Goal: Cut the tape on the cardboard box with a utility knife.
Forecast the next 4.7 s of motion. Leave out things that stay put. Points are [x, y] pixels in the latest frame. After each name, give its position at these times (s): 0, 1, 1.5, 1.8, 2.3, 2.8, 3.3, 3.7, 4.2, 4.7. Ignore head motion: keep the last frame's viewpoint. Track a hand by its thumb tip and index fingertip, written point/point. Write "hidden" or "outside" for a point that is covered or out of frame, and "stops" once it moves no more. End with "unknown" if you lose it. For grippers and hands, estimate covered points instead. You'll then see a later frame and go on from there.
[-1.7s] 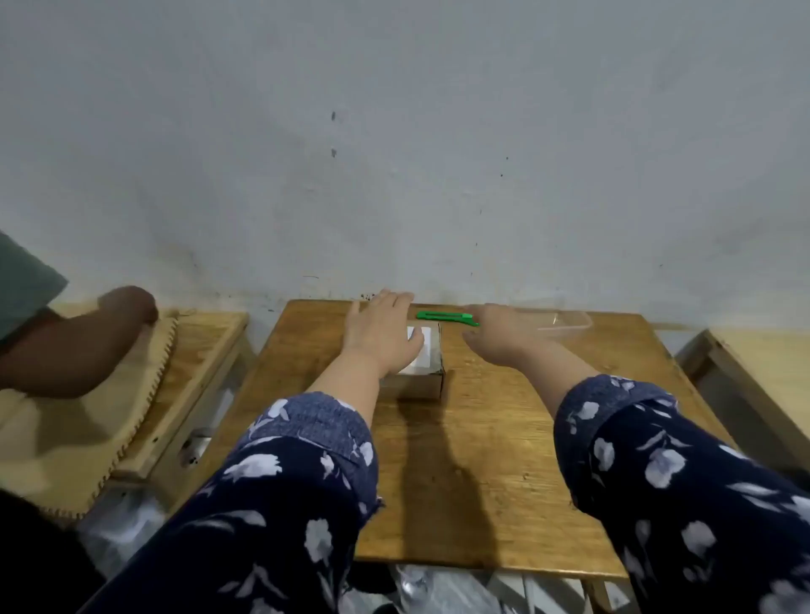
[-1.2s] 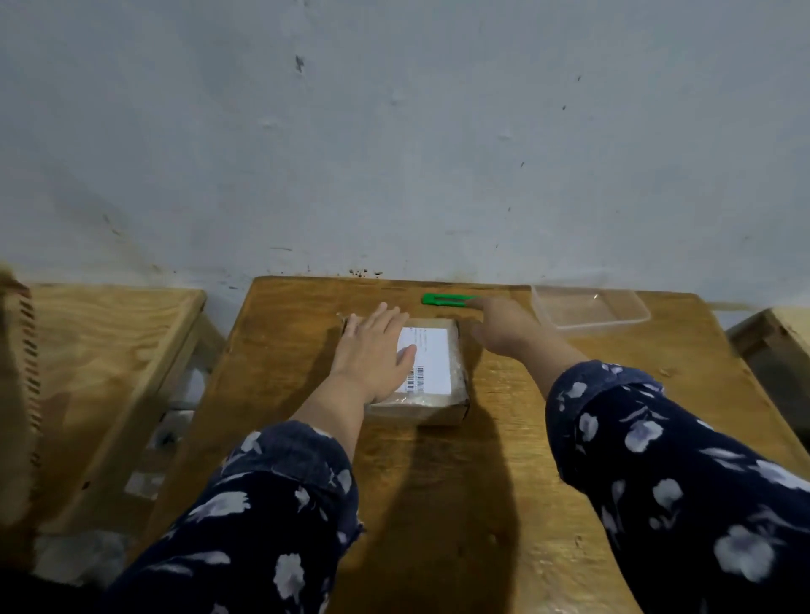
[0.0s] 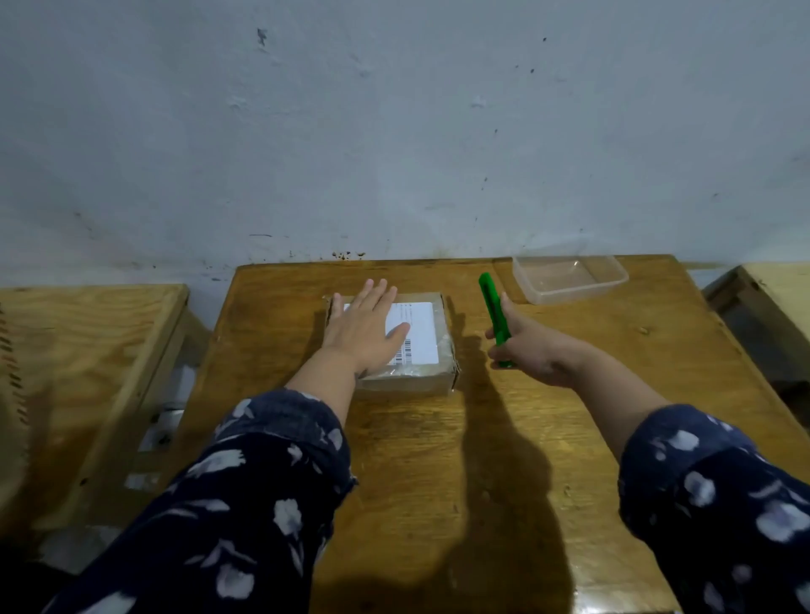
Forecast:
green utility knife: [496, 319] [471, 343] [464, 340] [468, 362] [481, 391] [469, 351] [479, 300] [474, 337] [476, 350] [478, 361]
left hand: [406, 318]/[392, 281] [432, 339]/[419, 303] [431, 340]/[418, 302] [430, 339]/[418, 302] [430, 340]/[417, 303] [422, 328]/[417, 288] [436, 341]/[393, 280] [448, 340]/[385, 288] [446, 378]/[398, 301] [443, 383]/[402, 307]
right hand: [488, 357]/[496, 290] [467, 347]/[471, 312] [465, 329]/[455, 313] [469, 360]/[452, 342] [479, 379]/[467, 350] [436, 363]/[481, 320] [458, 294]/[494, 268] [468, 323]/[481, 298] [470, 338]/[474, 309] [473, 349]/[477, 318]

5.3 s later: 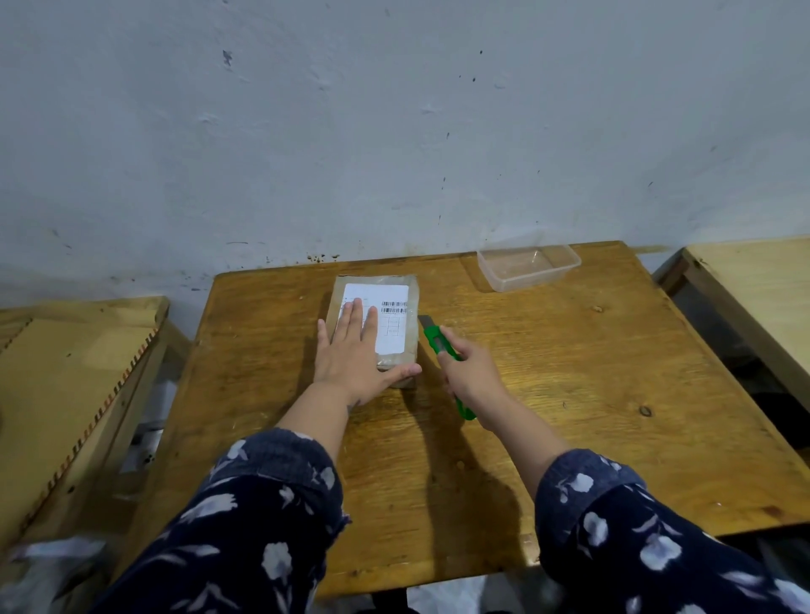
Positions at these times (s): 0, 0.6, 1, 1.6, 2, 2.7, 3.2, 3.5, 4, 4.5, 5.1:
green utility knife: [447, 361] [456, 393] [471, 376] [447, 334] [452, 355] [464, 390] [493, 359] [455, 339] [413, 340] [421, 331] [487, 334]
cardboard box: [372, 328] [374, 330] [375, 328] [372, 326] [371, 327] [375, 330] [393, 310] stops
left hand: [420, 366]/[372, 302] [421, 368]/[372, 302] [417, 338]/[368, 298] [419, 325]/[381, 288] [419, 325]/[381, 290] [408, 353]/[378, 305] [402, 350]/[375, 297] [388, 352]/[375, 300] [386, 354]/[373, 300] [385, 354]/[374, 301] [395, 355]/[374, 300]
right hand: [441, 349]/[442, 321] [444, 375]/[442, 345] [462, 361]/[460, 331] [442, 327]/[442, 301] [440, 344]/[431, 319] [449, 379]/[431, 352] [483, 346]/[475, 313] [449, 340]/[429, 312] [412, 341]/[387, 319] [445, 319]/[407, 304] [501, 325]/[469, 312]

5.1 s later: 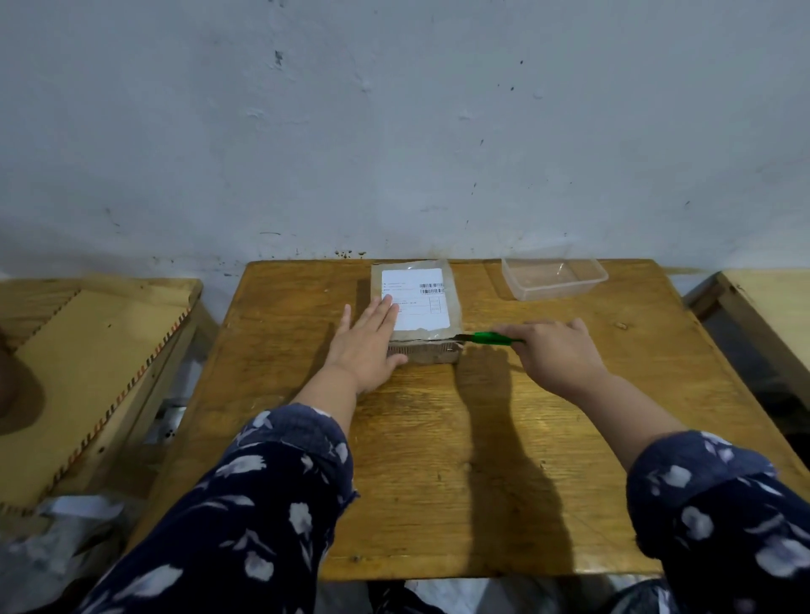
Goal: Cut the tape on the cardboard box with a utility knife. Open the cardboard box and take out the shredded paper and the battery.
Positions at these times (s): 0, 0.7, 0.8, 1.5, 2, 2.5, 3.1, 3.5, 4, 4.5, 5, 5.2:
green utility knife: [504, 338] [525, 346] [510, 337] [456, 306] [475, 296] stops
cardboard box: [415, 309] [413, 306] [410, 307] [389, 295] [382, 320] [379, 369] [376, 352] [374, 334] stops
white shredded paper: hidden hidden hidden hidden hidden hidden [376, 354] [376, 354] [376, 354] [377, 355] [377, 357] [374, 334]
left hand: [411, 352]/[396, 297] [474, 316]/[438, 272] [467, 316]/[439, 271] [437, 320]/[425, 273] [393, 357]/[383, 310] [365, 397]/[331, 348] [351, 294]/[300, 246] [331, 266]/[330, 229] [362, 257]/[371, 239] [368, 384]/[358, 319] [363, 387]/[363, 335] [362, 366]/[367, 309]
right hand: [519, 332]/[488, 317] [514, 343]/[524, 323] [501, 332]/[515, 319] [452, 251]/[449, 251] [440, 312]/[442, 300] [433, 395]/[449, 358] [420, 293]/[442, 256] [431, 253]/[435, 212] [410, 252]/[396, 246] [396, 379]/[398, 322] [380, 382]/[384, 332] [380, 363]/[382, 304]

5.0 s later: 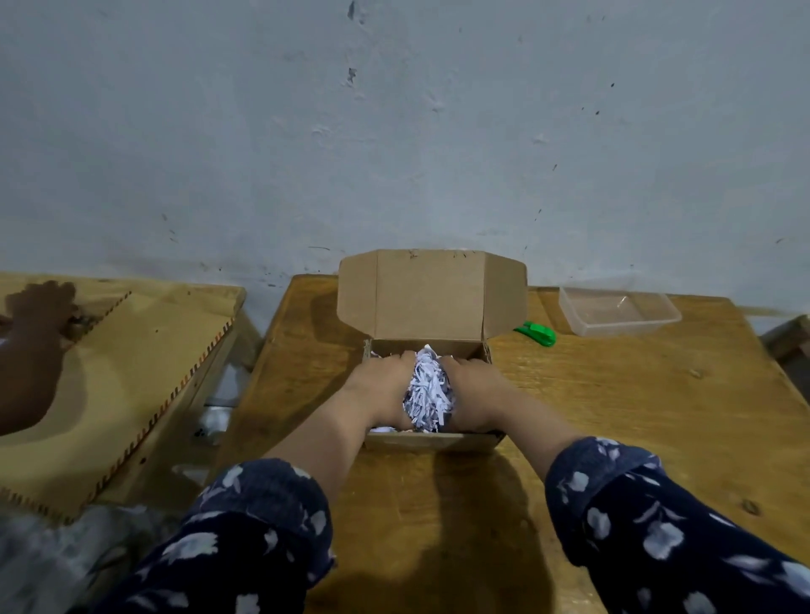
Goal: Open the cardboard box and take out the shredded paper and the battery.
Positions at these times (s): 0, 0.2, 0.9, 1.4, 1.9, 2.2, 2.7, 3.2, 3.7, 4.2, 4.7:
white shredded paper: [428, 390] [428, 367] [583, 337] [616, 424] [609, 431] [620, 442] [581, 444] [573, 442] stops
mint green battery pack: hidden hidden hidden hidden hidden hidden [636, 435] [613, 425] [671, 396] [768, 349] [762, 393]
left hand: [411, 422]/[413, 364] [414, 400]/[420, 337] [575, 381]/[570, 302] [626, 470]/[607, 359] [626, 460]/[623, 450] [634, 417]/[604, 430] [614, 476]/[598, 449] [623, 472]/[580, 405] [637, 474]/[589, 406] [674, 487]/[596, 406] [687, 460]/[616, 379]
right hand: [430, 419]/[435, 363] [434, 400]/[438, 335] [605, 386]/[614, 295] [647, 472]/[653, 376] [678, 464]/[670, 447] [724, 442]/[699, 444] [665, 444]/[664, 443] [612, 422]/[605, 411] [662, 387]/[676, 385] [763, 331]/[792, 336] [760, 370]/[772, 370]

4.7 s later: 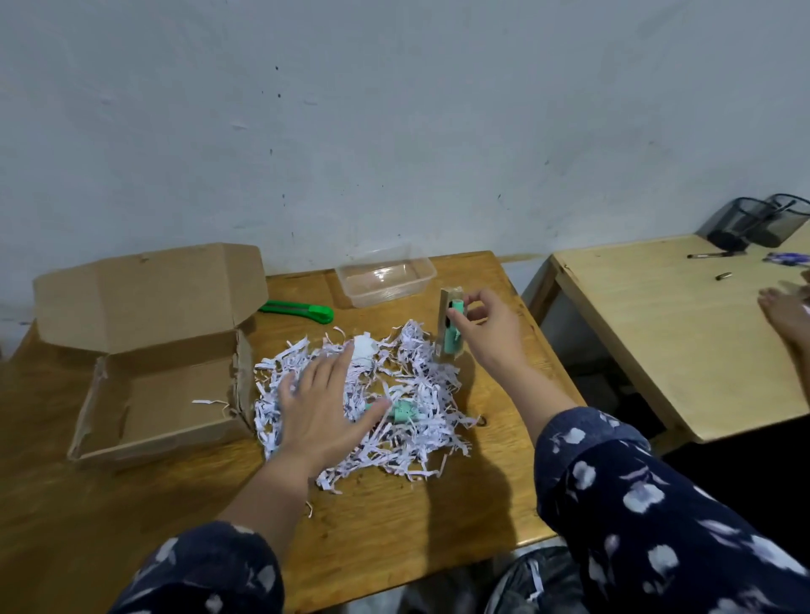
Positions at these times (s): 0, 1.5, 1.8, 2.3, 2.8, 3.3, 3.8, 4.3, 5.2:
mint green battery pack: [451, 324] [492, 353] [488, 357] [492, 379] stops
mint green battery pack: [397, 411] [397, 411] [397, 411] [394, 415] [381, 410] [380, 359] [373, 334] [481, 341] [490, 366]
left hand: [390, 397]/[352, 340] [432, 390]/[423, 360] [410, 378]/[403, 349] [350, 418]/[345, 380] [363, 429]/[348, 382] [367, 410]/[351, 367] [396, 353]/[379, 339] [440, 381]/[437, 349] [391, 373]/[380, 348]
right hand: [451, 305]/[460, 303] [489, 368]/[500, 365] [473, 364]/[490, 340] [393, 403]/[396, 399] [364, 409]/[372, 397] [379, 349]/[387, 348] [376, 320]/[392, 309] [468, 320]/[484, 306] [401, 375]/[410, 340]

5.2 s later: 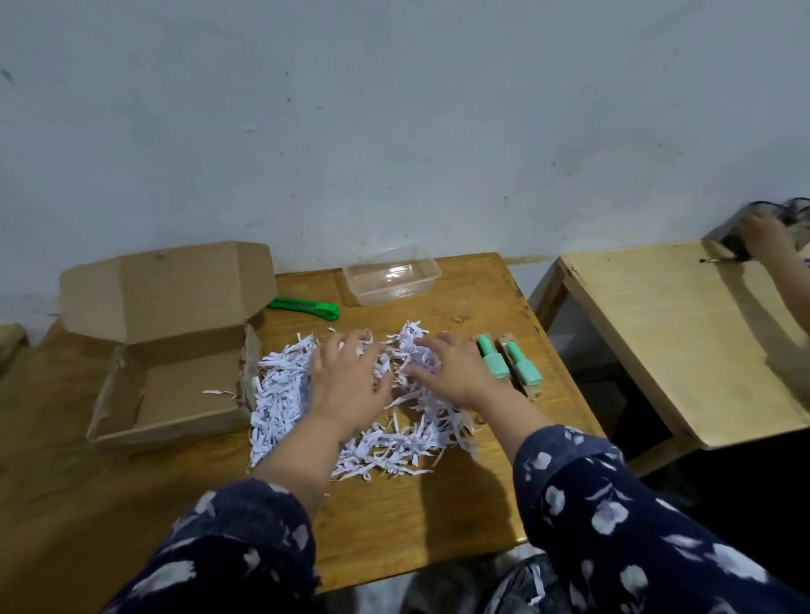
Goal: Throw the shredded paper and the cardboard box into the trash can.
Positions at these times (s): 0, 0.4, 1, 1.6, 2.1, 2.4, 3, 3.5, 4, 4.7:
white shredded paper: [361, 405] [345, 406] [335, 360] [446, 330] [416, 405] [402, 401] [417, 334] [540, 360] outside outside
left hand: [394, 367]/[385, 342] [326, 427]/[305, 385] [304, 369]/[312, 320] [422, 374]/[444, 278] [394, 474]/[411, 350] [382, 454]/[404, 353] [362, 362]/[375, 304] [521, 384]/[507, 344] outside/[788, 596] outside
right hand: [404, 369]/[414, 336] [347, 426]/[352, 359] [331, 387]/[324, 313] [418, 368]/[437, 310] [410, 450]/[454, 368] [399, 433]/[421, 386] [416, 362]/[440, 320] [517, 431]/[558, 347] outside outside

